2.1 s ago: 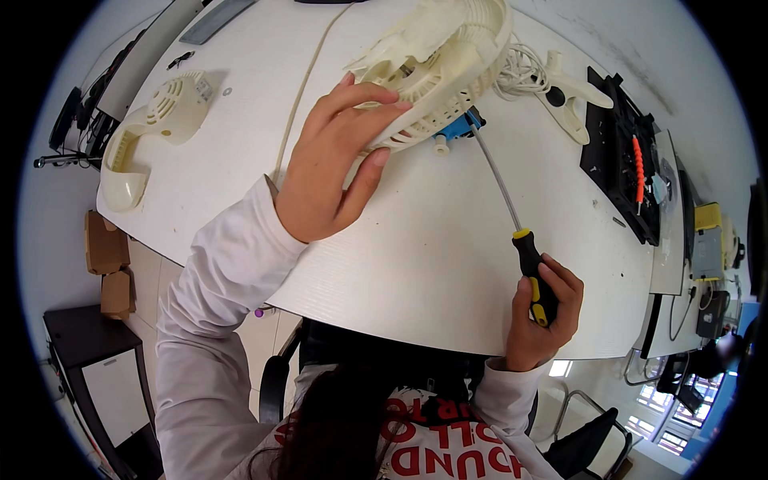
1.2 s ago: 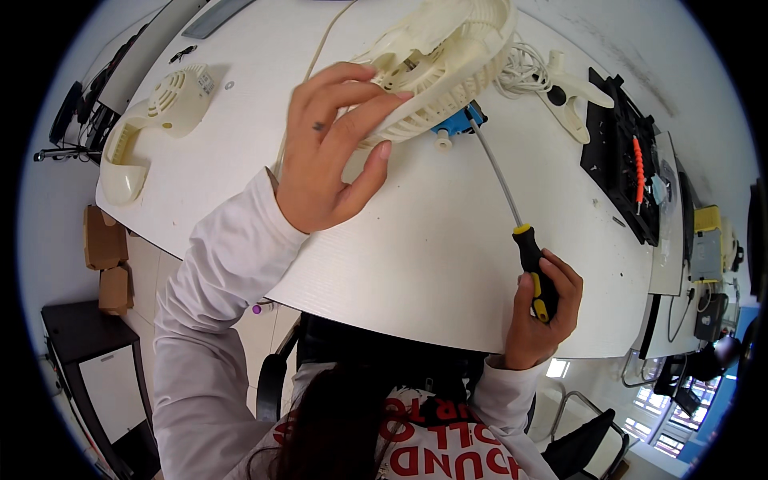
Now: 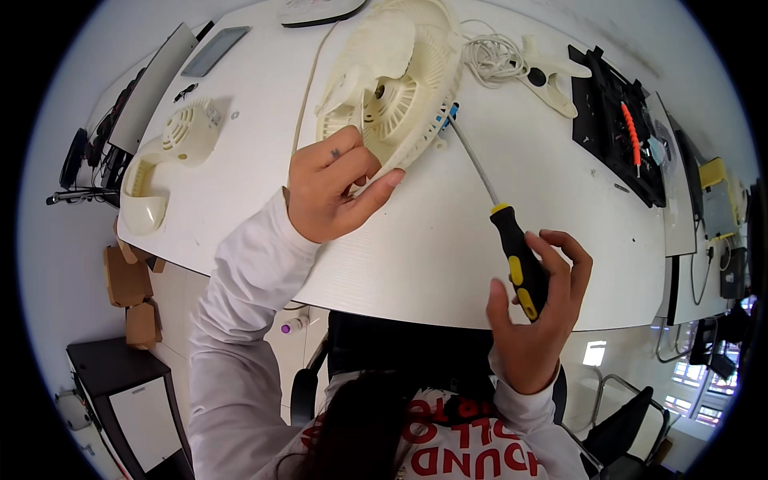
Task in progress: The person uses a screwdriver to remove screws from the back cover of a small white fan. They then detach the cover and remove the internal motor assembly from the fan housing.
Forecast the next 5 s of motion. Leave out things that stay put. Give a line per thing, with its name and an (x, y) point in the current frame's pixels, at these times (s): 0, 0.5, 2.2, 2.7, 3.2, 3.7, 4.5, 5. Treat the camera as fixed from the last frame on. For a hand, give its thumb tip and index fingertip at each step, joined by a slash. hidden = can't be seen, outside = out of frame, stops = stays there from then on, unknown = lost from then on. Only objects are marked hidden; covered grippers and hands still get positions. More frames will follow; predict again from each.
black and yellow screwdriver: (503, 217) (494, 205) (512, 189) (514, 190) (510, 194) (525, 187) (504, 197) (513, 189)
right hand: (511, 277)/(537, 240) (482, 282)/(533, 269) (510, 283)/(555, 259) (510, 279)/(562, 255) (515, 272)/(567, 266) (540, 264)/(580, 256) (497, 284)/(567, 268) (508, 273)/(576, 266)

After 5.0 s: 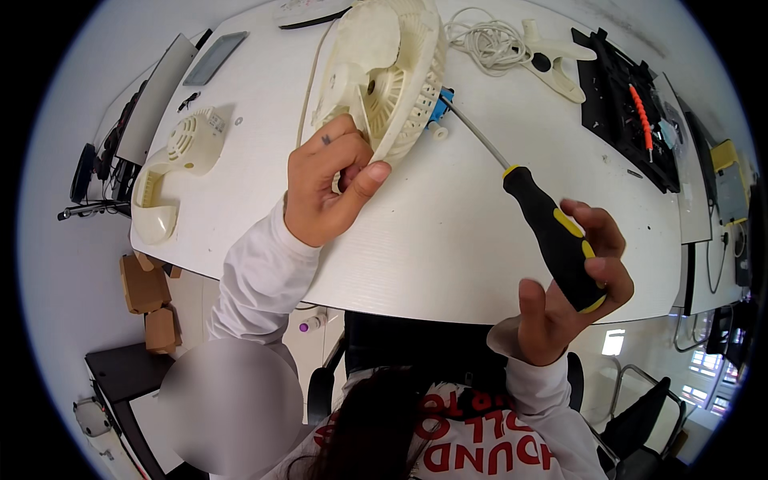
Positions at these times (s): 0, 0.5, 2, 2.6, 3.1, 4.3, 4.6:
black and yellow screwdriver: (518, 181) (524, 180) (516, 184) (520, 180) (521, 184) (572, 195) (473, 123)
left hand: (387, 167)/(357, 177) (386, 168)/(357, 179) (391, 184)/(355, 186) (390, 182)/(358, 182) (390, 180)/(359, 178) (388, 172)/(355, 181) (392, 172)/(364, 180)
right hand: (516, 270)/(587, 261) (526, 263)/(610, 251) (511, 272)/(597, 250) (508, 254)/(630, 239) (515, 244)/(627, 235) (538, 168)/(565, 157) (463, 130)/(462, 101)

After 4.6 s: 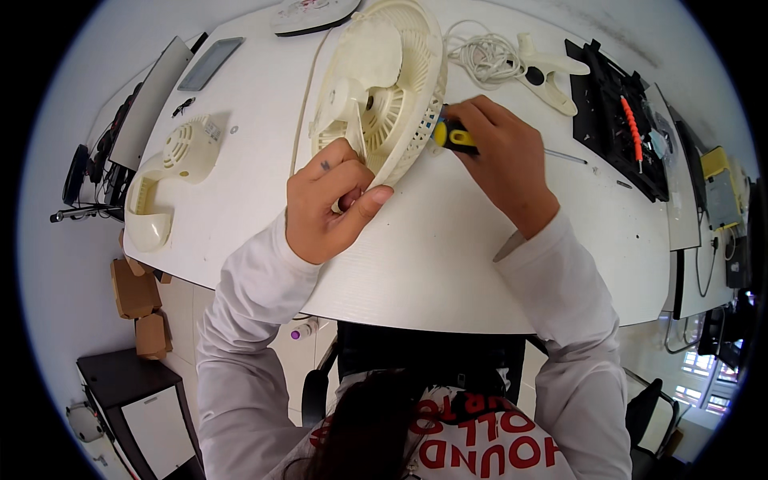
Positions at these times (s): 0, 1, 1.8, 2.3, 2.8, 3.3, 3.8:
black and yellow screwdriver: (468, 139) (449, 128) (580, 161) (595, 160) (651, 199) (565, 193) (550, 187)
left hand: (390, 189)/(362, 195) (383, 194)/(359, 192) (389, 196)/(360, 195) (385, 195)/(353, 196) (384, 192)/(355, 192) (375, 181)/(348, 184) (373, 183)/(344, 186)
right hand: (458, 145)/(457, 118) (445, 132)/(438, 109) (569, 157)/(578, 140) (583, 157)/(595, 145) (642, 168)/(652, 152) (658, 230)/(606, 165) (611, 226)/(592, 184)

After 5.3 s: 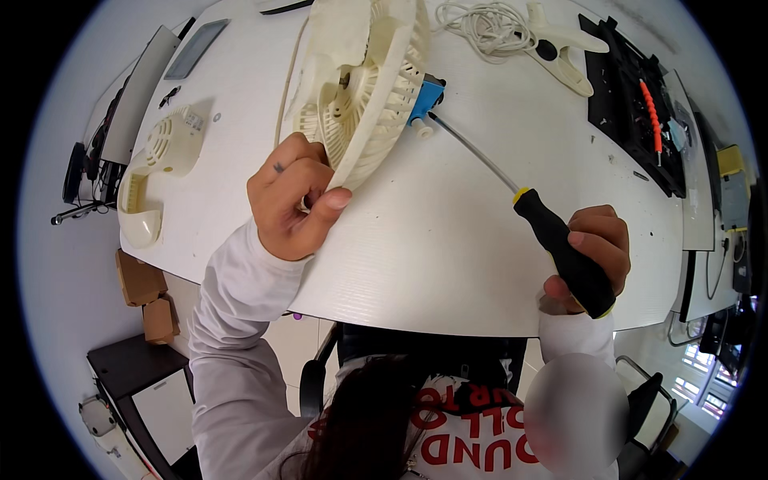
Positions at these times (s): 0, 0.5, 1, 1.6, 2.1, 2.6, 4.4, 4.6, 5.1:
white fan head with blades and motor: (360, 82) (359, 84) (343, 82) (341, 83) (321, 70) stops
black and yellow screwdriver: (528, 203) (516, 212) (498, 198) (492, 183) (487, 158) (491, 149) (494, 143) (493, 146) (490, 157)
left hand: (357, 190)/(325, 190) (357, 197)/(325, 192) (349, 185)/(319, 181) (369, 178)/(334, 176) (351, 164)/(327, 170) (346, 164)/(327, 168) (355, 154)/(331, 161) stops
right hand: (523, 291)/(573, 240) (507, 280)/(565, 259) (504, 289)/(513, 259) (507, 272)/(547, 224) (523, 246)/(554, 193) (550, 231)/(552, 195) (544, 209)/(571, 174) (539, 213)/(573, 182) (506, 243)/(567, 207)

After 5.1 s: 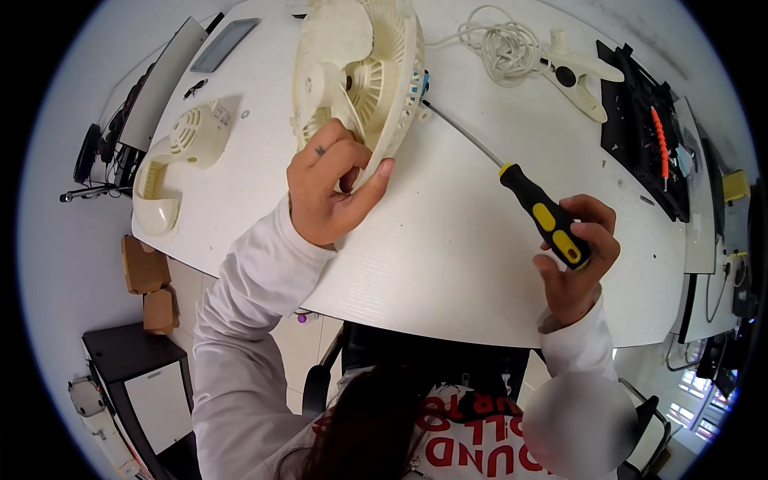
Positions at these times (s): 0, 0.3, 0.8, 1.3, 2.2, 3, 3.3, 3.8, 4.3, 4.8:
black and yellow screwdriver: (511, 176) (516, 180) (515, 187) (521, 177) (515, 188) (528, 175) stops
right hand: (520, 257)/(578, 225) (522, 248)/(587, 232) (531, 242)/(584, 232) (536, 250)/(585, 227) (527, 254)/(553, 223) (552, 238)/(595, 193) (555, 237)/(591, 205) (552, 242)/(577, 203) (555, 237)/(581, 199) (570, 241)/(584, 197)

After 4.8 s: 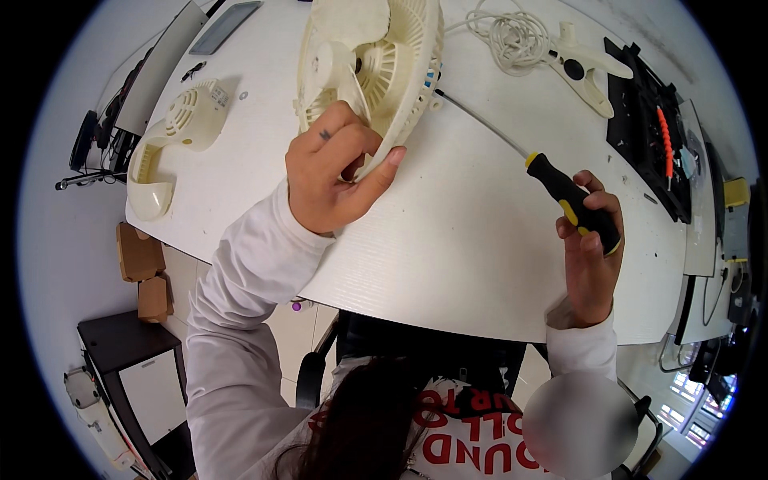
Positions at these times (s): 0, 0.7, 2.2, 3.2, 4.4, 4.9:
black and yellow screwdriver: (538, 166) (539, 166) (555, 107) (507, 117) (463, 106) (474, 106)
right hand: (577, 233)/(591, 190) (567, 228)/(594, 186) (525, 93)/(550, 72) (449, 83)/(445, 73) (453, 106)/(444, 81) (459, 109)/(458, 90)

